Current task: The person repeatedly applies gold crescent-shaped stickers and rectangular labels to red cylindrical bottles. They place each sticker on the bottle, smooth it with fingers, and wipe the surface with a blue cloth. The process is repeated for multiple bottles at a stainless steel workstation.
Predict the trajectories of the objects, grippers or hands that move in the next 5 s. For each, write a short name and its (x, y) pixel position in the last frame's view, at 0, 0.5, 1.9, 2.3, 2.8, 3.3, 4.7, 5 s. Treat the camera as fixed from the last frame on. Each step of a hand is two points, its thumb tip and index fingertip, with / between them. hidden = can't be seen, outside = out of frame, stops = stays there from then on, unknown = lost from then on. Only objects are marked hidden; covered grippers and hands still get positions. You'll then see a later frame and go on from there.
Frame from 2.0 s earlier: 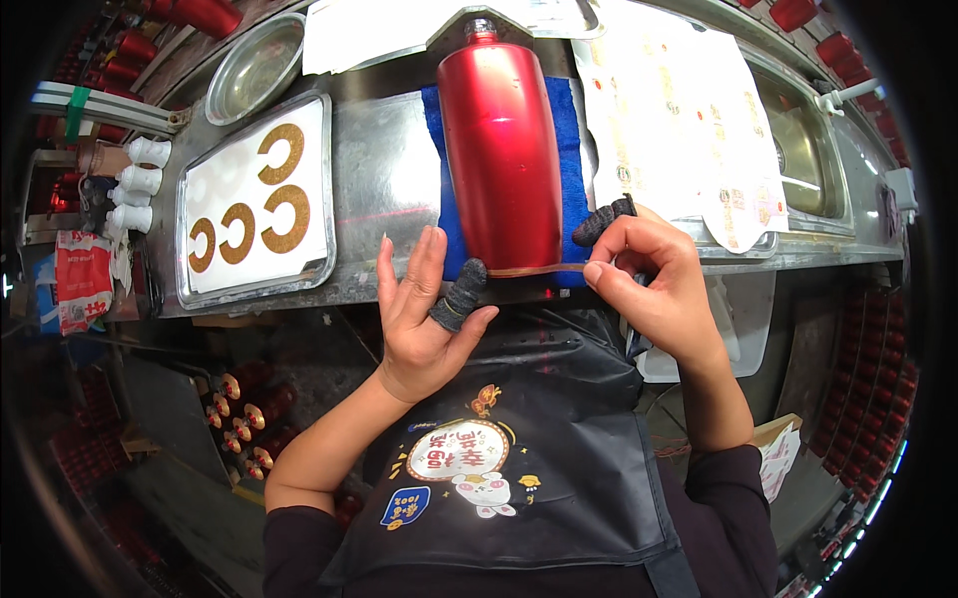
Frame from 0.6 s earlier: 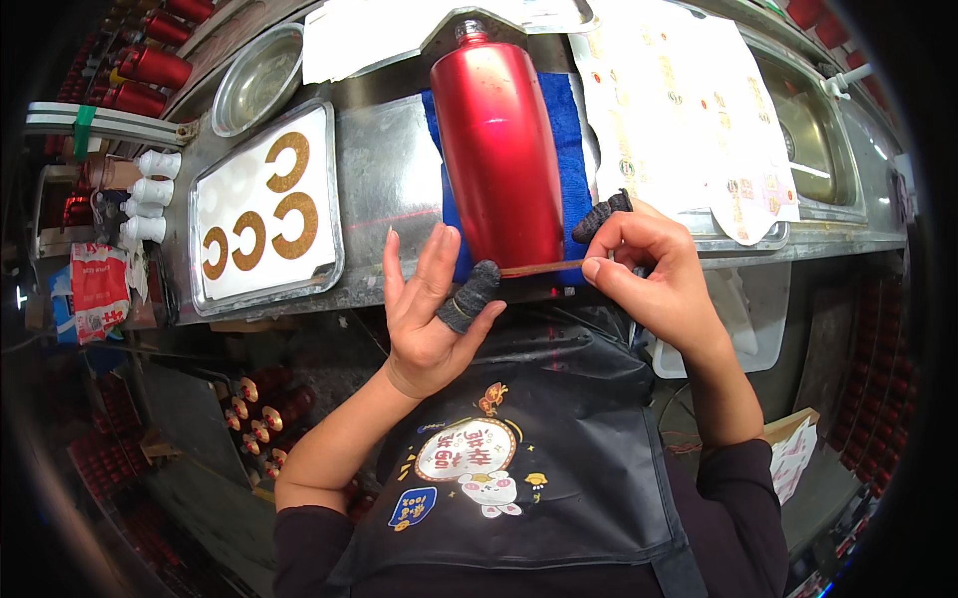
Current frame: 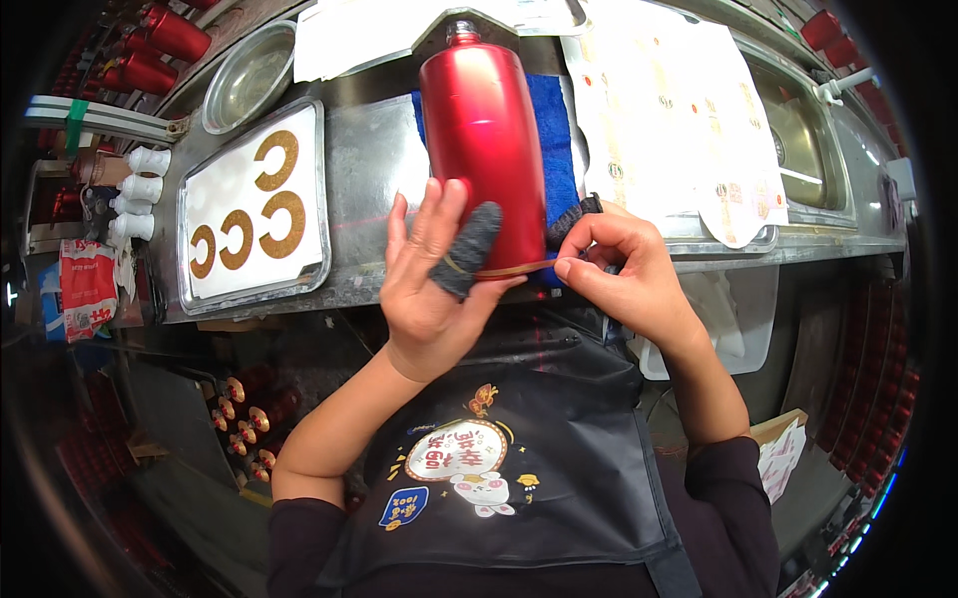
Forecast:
red bottle: (484, 149) (484, 149) (483, 152) (486, 149) (481, 154) (486, 149) (473, 157) (466, 158)
thin gold strip decal: (516, 271) (528, 269) (534, 268) (526, 270) (516, 273) hidden (496, 277) (497, 282)
left hand: (502, 277)/(490, 216) (482, 296)/(481, 267) (478, 299)/(485, 271) (521, 277)/(533, 250) (474, 307)/(462, 270) (523, 272)/(535, 235) (470, 279)/(424, 195) (479, 276)/(436, 200)
right hand: (563, 268)/(570, 266) (568, 262)/(579, 266) (582, 263)/(588, 267) (570, 264)/(577, 263) (570, 271)/(577, 269) (566, 261)/(573, 263) (537, 261)/(544, 235) (520, 262)/(536, 231)

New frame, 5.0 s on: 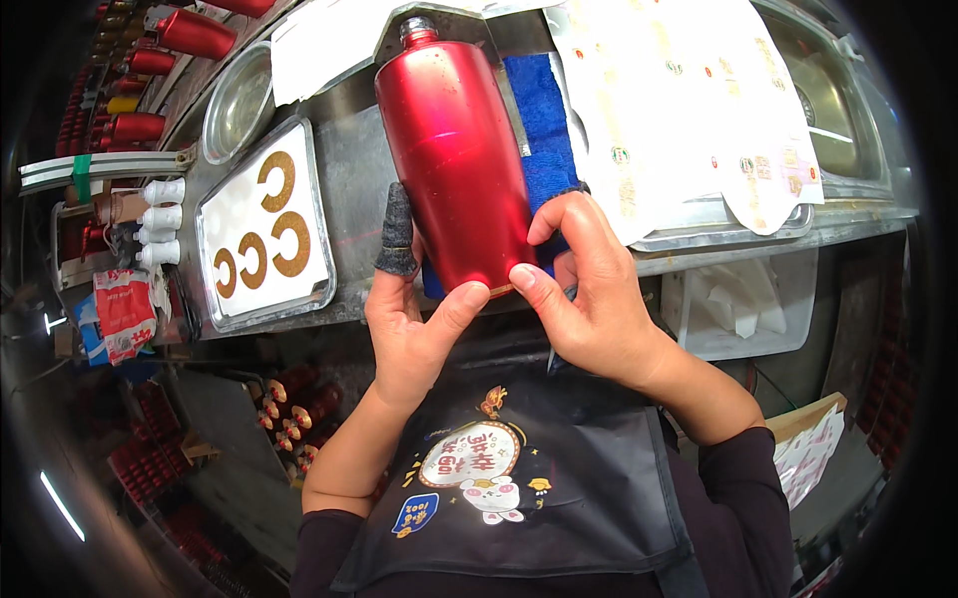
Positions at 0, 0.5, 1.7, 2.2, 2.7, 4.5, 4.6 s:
red bottle: (455, 161) (453, 163) (442, 162) (441, 159) (458, 160) (485, 167) (486, 164)
thin gold strip decal: (501, 290) (506, 287) (449, 292) (470, 285) (491, 278) hidden hidden
gold-lettered label decal: hidden hidden hidden hidden outside (640, 16) (638, 14)
left hand: (481, 285)/(434, 208) (488, 291)/(432, 207) (474, 320)/(468, 287) (487, 302)/(485, 253) (493, 267)/(426, 190) (536, 296)/(431, 185) (537, 294)/(433, 183)
right hand: (524, 267)/(539, 232) (519, 271)/(537, 236) (508, 267)/(523, 228) (565, 284)/(543, 266) (551, 317)/(536, 294) (664, 3)/(664, 0) (666, 3)/outside

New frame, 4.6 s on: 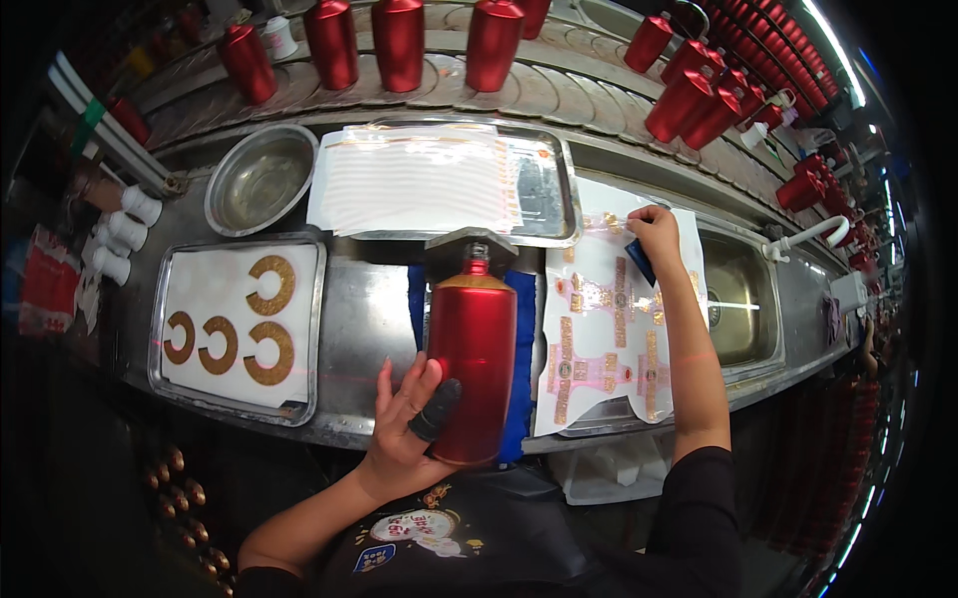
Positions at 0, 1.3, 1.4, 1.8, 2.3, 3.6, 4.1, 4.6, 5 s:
red bottle: (472, 359) (470, 391) (470, 391) (470, 391) (472, 375) stops
gold-lettered label decal: (602, 226) (596, 405) (571, 421) (479, 370) (480, 368) (475, 369) (474, 370) (481, 362) (478, 362)
blue squeegee: (641, 260) (732, 385) (691, 379) (565, 333) hidden hidden hidden hidden hidden
left hand: (478, 457)/(437, 369) (514, 468)/(479, 353) (515, 458)/(500, 367) (441, 409)/(419, 391) (448, 414)/(436, 323) (468, 438)/(448, 345) (468, 435)/(452, 342) (456, 430)/(424, 332) (457, 428)/(423, 325)
right hand: (630, 223)/(631, 219) (669, 393)/(677, 375) (628, 397)/(629, 384) (500, 289)/(492, 273) (491, 421)/(488, 345) (482, 400)/(509, 274) (482, 406)/(485, 305) (493, 429)/(507, 333) (485, 438)/(509, 324)

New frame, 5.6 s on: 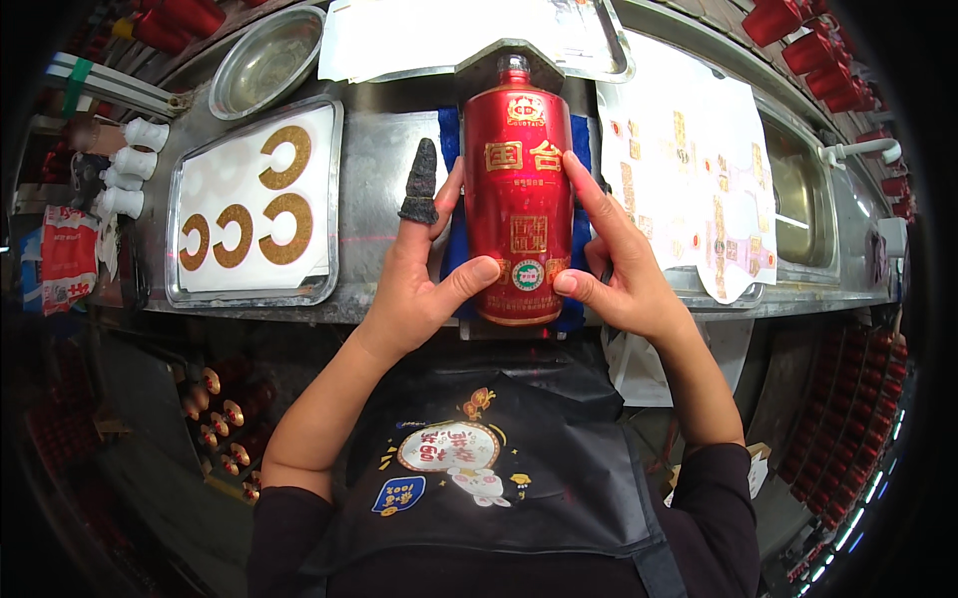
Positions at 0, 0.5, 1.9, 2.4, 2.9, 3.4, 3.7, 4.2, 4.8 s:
red bottle: (518, 197) (520, 197) (518, 194) (523, 196) (527, 203) (516, 196) (516, 187) (512, 198) (498, 198)
gold-lettered label decal: (525, 197) (527, 200) (522, 202) (530, 202) (536, 205) (525, 205) (518, 198) (513, 198) (471, 199)
blue squeegee: hidden hidden hidden (554, 283) (533, 47) (570, 119) (514, 316) (569, 184) (600, 271)
left hand: (497, 268)/(455, 166) (511, 257)/(454, 154) (519, 297)/(462, 169) (525, 321)/(451, 189) (529, 321)/(459, 189) (520, 316)/(450, 180) (464, 305)/(406, 185) (523, 331)/(478, 191) (515, 328)/(461, 208)
right hand: (553, 285)/(567, 159) (546, 269)/(549, 164) (603, 213)/(597, 147) (567, 264)/(555, 219) (519, 86)/(504, 32) (571, 135)/(573, 97) (521, 328)/(524, 333) (554, 196)/(565, 160) (586, 257)/(599, 249)

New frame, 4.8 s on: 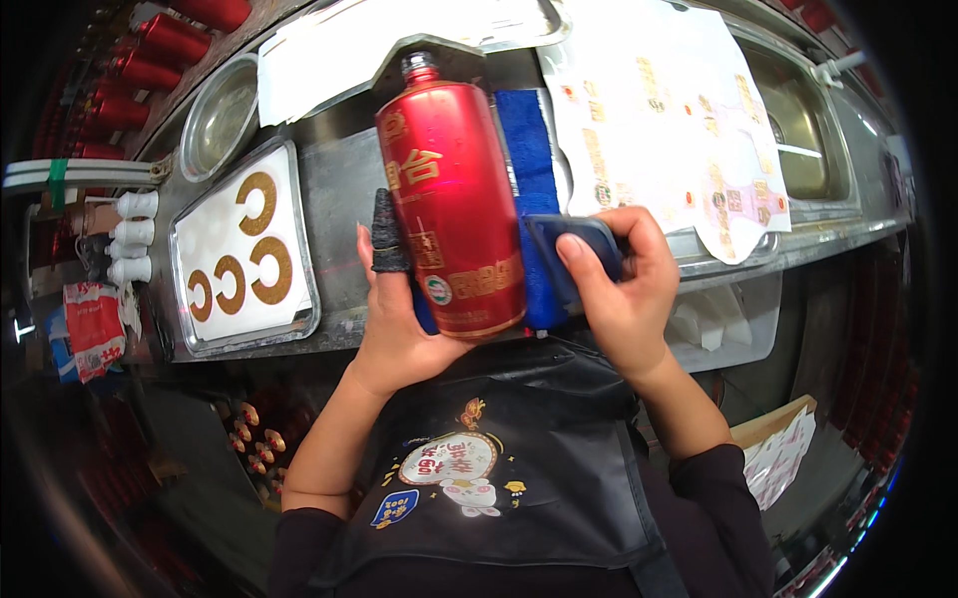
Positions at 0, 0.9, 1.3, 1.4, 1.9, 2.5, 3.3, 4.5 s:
red bottle: (452, 202) (464, 198) (468, 190) (474, 191) (478, 181) (464, 191) (465, 200) (464, 200)
gold-lettered label decal: (424, 209) (506, 199) (511, 183) (517, 180) (518, 159) (502, 183) (475, 201) (461, 201)
blue squeegee: (573, 257) (545, 293) (596, 275) (601, 264) (479, 287) (540, 345) (515, 186) (575, 241)
left hand: (499, 330)/(422, 218) (508, 302)/(447, 216) (522, 324)/(498, 254) (515, 322)/(499, 265) (491, 310)/(399, 239) (521, 305)/(470, 218) (517, 321)/(416, 214) (442, 205)/(413, 144)
right hand: (553, 246)/(569, 233) (526, 286)/(537, 265) (568, 281)/(589, 260) (572, 273)/(593, 247) (487, 313)/(445, 293) (562, 345)/(539, 341) (469, 174)/(488, 150) (564, 191)/(583, 190)

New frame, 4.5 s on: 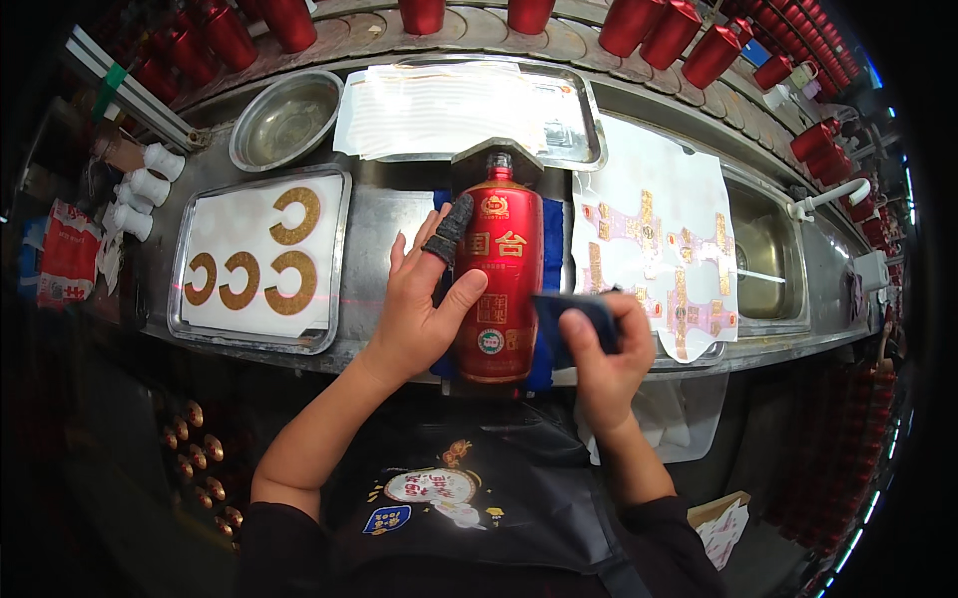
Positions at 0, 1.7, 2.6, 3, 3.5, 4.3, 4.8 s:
red bottle: (497, 277) (240, 480) hidden hidden hidden hidden hidden
red bottle: hidden (126, 129) (126, 129) (126, 129) (325, 1) (270, 181) (357, 211)
left hand: (484, 276)/(467, 220) (234, 477)/(232, 486) (202, 467)/(208, 481) (226, 131)/(206, 126) outside (207, 135)/(229, 137) (430, 256)/(344, 188)
right hand: (576, 288)/(588, 290) (455, 341)/(395, 229) (427, 382)/(402, 286) (494, 361)/(500, 273) (557, 303)/(569, 244) (446, 296)/(442, 212) (386, 279)/(407, 166)

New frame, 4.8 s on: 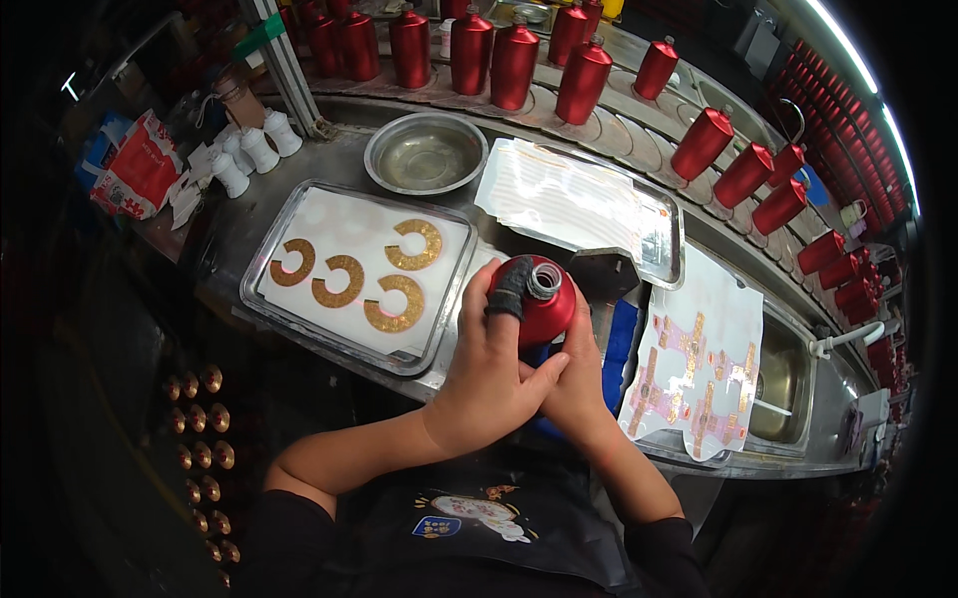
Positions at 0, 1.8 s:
gold crescent sticker: (415, 244) (305, 208)
left hand: (558, 357)/(522, 272) (290, 201)/(277, 203)
right hand: (505, 355)/(567, 272) (554, 371)/(595, 310)

